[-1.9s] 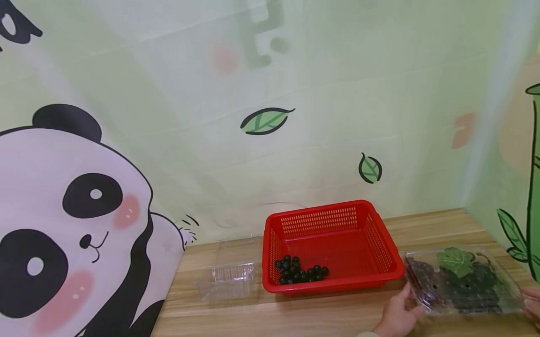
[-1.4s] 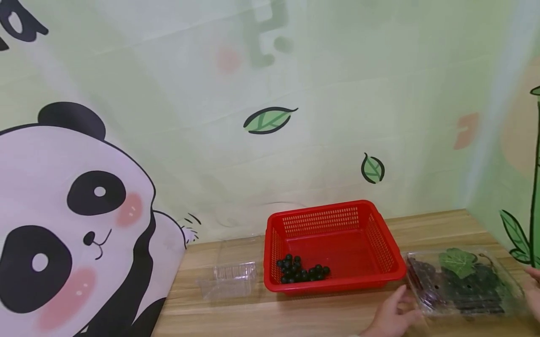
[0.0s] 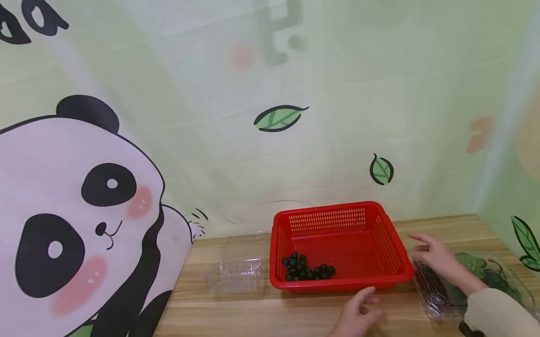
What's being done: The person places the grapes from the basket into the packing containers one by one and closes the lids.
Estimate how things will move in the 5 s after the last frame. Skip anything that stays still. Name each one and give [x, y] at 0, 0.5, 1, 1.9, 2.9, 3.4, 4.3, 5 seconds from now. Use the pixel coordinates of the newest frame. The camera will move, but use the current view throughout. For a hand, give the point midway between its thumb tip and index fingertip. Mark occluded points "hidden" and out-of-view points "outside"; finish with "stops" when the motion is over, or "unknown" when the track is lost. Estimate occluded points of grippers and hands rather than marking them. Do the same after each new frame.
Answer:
left hand: [368, 289] [355, 277] [325, 253] [299, 246] [297, 245] [299, 247] [303, 248] [305, 249]

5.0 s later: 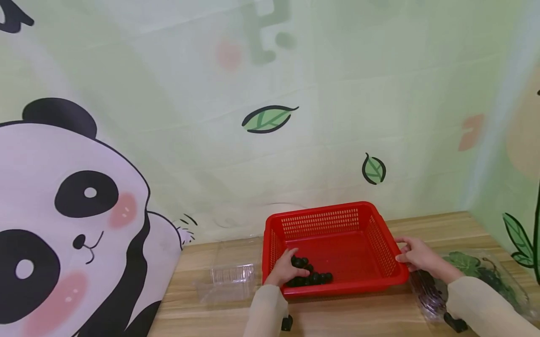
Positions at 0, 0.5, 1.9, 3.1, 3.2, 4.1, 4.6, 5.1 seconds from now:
bunch of dark grapes: [306, 273] [306, 273] [307, 272] [308, 270] [307, 269] [298, 264] [289, 256] [279, 245]
left hand: [298, 252] [297, 252] [299, 255] [300, 250] [299, 248] [291, 237] [282, 227] [272, 216]

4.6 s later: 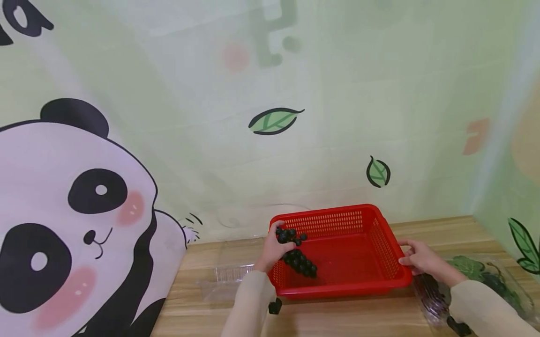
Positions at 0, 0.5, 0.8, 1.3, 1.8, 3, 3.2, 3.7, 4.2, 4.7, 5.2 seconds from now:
bunch of dark grapes: [294, 254] [285, 241] [276, 238] [255, 239] [239, 243] [224, 263] [224, 265] [227, 272] [227, 282] [229, 289] [230, 295]
left hand: [286, 227] [276, 216] [266, 214] [245, 216] [228, 221] [216, 238] [217, 241] [219, 248] [218, 256] [220, 265] [220, 271]

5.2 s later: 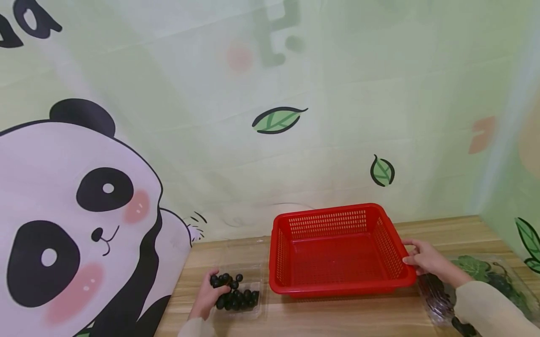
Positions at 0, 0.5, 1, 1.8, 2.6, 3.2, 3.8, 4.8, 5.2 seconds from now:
bunch of dark grapes: [234, 293] [235, 297] [236, 298] [237, 298] [236, 300] [234, 300] [234, 300] [233, 303] [234, 307]
left hand: [224, 269] [225, 273] [228, 276] [228, 274] [221, 269] [210, 269] [209, 280] [208, 291] [208, 294]

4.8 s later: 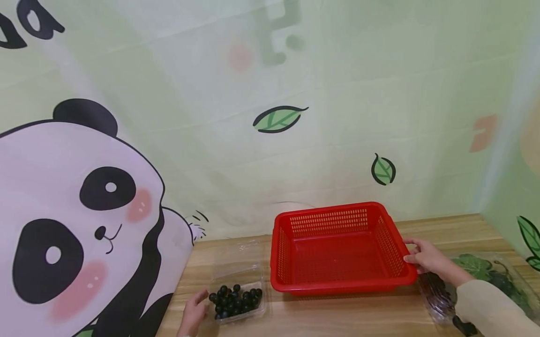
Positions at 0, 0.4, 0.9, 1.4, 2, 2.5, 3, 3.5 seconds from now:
bunch of dark grapes: [235, 301] [235, 305] [236, 310] [237, 314] [237, 318] stops
small clear plastic clamshell container: [238, 286] [238, 289] [239, 293] [240, 296] stops
left hand: [210, 289] [210, 292] [210, 297] [211, 301] [211, 304] [209, 308] stops
right hand: [390, 244] [390, 244] [390, 244] [390, 243] [374, 237] [350, 241] [328, 260] [316, 275]

